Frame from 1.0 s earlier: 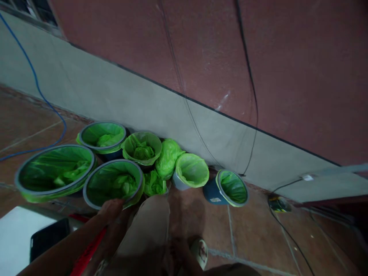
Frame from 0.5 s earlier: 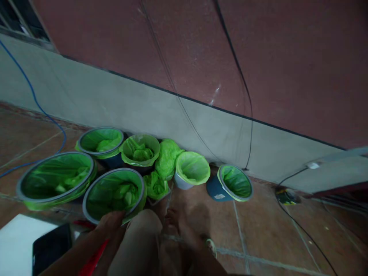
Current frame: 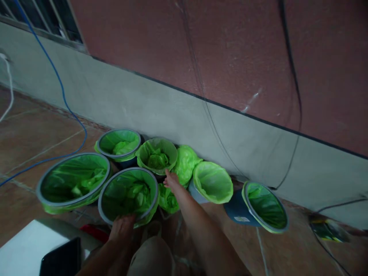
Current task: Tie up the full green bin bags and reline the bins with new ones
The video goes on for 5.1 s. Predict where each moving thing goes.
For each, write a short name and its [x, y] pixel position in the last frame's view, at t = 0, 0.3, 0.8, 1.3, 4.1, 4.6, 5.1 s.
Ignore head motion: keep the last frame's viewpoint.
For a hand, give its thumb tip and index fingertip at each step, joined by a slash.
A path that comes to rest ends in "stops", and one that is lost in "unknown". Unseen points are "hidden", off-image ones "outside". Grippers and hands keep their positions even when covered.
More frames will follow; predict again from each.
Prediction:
dark brown bin: [158, 164] [158, 163] [176, 156] hidden [209, 248] stops
full green drawstring bin bag: [158, 156] [157, 156] [200, 154] hidden [223, 255] [219, 247] [216, 241]
right hand: [166, 171]/[166, 175] [162, 168]/[164, 167] [221, 183]/[221, 181] unknown

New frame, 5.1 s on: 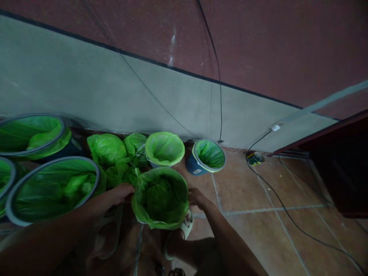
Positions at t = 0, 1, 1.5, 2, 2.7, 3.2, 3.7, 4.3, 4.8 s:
full green drawstring bin bag: [160, 197] [158, 195] [158, 192] [157, 195] [160, 194] [160, 189] [161, 189] [163, 188] [161, 185]
left hand: [136, 194]/[135, 193] [148, 173]/[145, 176] [138, 167]/[142, 166] [140, 175]/[140, 176] [144, 182]/[143, 177] [142, 165]/[144, 163] [149, 172]/[144, 166] [154, 172]/[153, 171] [144, 159]/[145, 162]

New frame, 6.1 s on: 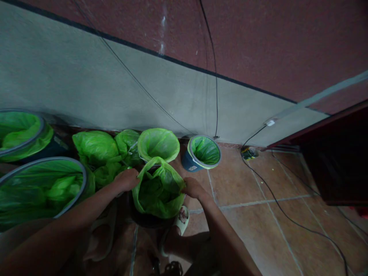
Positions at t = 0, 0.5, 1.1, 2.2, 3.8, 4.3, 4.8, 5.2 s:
full green drawstring bin bag: [159, 189] [152, 188] [149, 199] [149, 192] [154, 191] [152, 193] [155, 195] [155, 195]
left hand: [139, 179]/[136, 185] [145, 151]/[147, 157] [176, 182]/[173, 183] [166, 161]/[165, 169] unknown
right hand: [180, 190]/[181, 189] [182, 169]/[181, 162] [168, 165]/[165, 159] [166, 177]/[168, 181] [175, 164]/[173, 167] [162, 179]/[162, 173] [167, 164]/[167, 169] [175, 160]/[174, 156]

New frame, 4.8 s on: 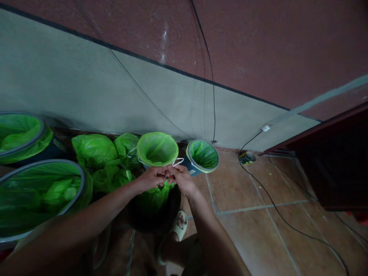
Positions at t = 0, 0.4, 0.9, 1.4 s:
left hand: [168, 180]/[169, 179] [170, 177]/[166, 181] [170, 172]/[166, 179] unknown
right hand: [167, 166]/[166, 171] [174, 163]/[173, 159] [167, 172]/[172, 163] [167, 181]/[166, 176]

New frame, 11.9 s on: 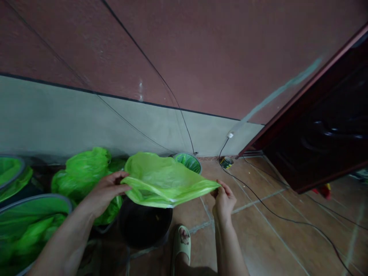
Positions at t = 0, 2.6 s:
empty green bin bag: [164, 182] [138, 196]
right hand: [219, 185]/[218, 182] [180, 190]/[179, 188]

